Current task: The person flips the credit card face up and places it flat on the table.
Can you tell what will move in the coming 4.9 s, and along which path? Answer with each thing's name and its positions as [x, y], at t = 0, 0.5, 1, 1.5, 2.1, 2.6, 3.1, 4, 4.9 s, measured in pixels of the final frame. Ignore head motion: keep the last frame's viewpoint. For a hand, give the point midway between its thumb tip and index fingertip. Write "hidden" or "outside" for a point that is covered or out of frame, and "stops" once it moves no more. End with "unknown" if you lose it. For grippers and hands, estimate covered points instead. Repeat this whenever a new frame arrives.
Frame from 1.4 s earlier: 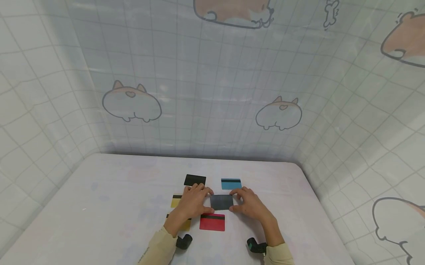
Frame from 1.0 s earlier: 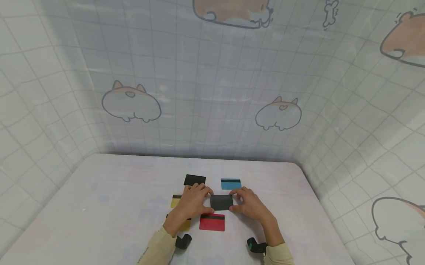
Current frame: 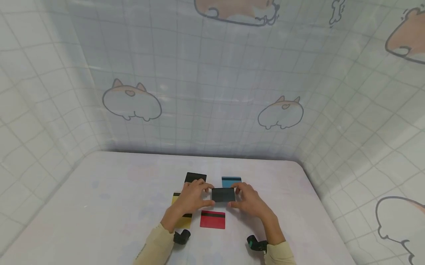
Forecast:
black credit card: [223, 195] [222, 190] [219, 189] [220, 190] [220, 188] [221, 186] [221, 184] [220, 184] [217, 188]
left hand: [208, 198] [208, 197] [209, 197] [211, 199] [208, 189] [209, 185] [210, 186] [206, 186] [203, 190]
right hand: [224, 198] [221, 191] [216, 189] [213, 190] [211, 188] [211, 188] [212, 186] [216, 186] [216, 190]

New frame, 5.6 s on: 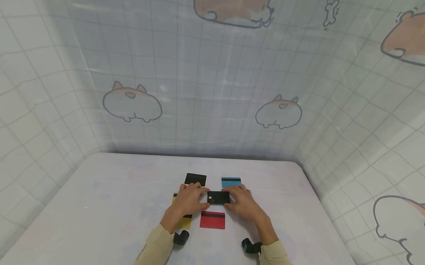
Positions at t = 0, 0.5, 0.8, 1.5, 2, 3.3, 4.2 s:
left hand: [203, 200] [204, 199] [205, 198] [205, 198] [201, 199] [197, 222] [198, 224]
right hand: [217, 200] [219, 200] [219, 199] [219, 200] [218, 202] [220, 223] [220, 223]

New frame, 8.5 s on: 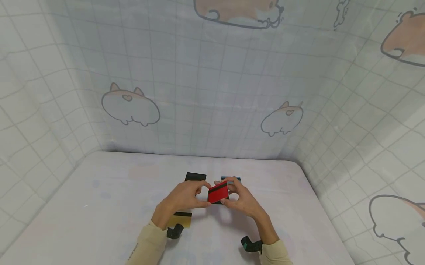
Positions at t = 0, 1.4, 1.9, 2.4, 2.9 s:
red and white credit card: [218, 192] [223, 198] [221, 201] [220, 205] [219, 213]
left hand: [205, 199] [204, 204] [205, 204] [205, 207] [203, 214]
right hand: [215, 192] [214, 200] [210, 204] [210, 209] [211, 216]

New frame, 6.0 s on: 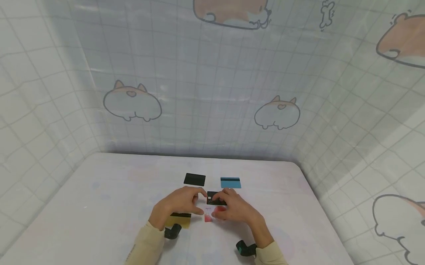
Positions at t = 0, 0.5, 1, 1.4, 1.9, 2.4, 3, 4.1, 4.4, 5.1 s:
gold credit card: [178, 220] [178, 220] [178, 220] [178, 220] [177, 215] [179, 211] [181, 206] [192, 193] [198, 188] [205, 188]
left hand: [199, 208] [177, 200] [164, 203] [155, 216] [158, 216] [162, 214] [165, 208] [179, 193] [183, 189] [190, 196]
right hand: [207, 209] [199, 202] [184, 215] [180, 220] [179, 220] [180, 218] [183, 215] [194, 201] [198, 195] [203, 188]

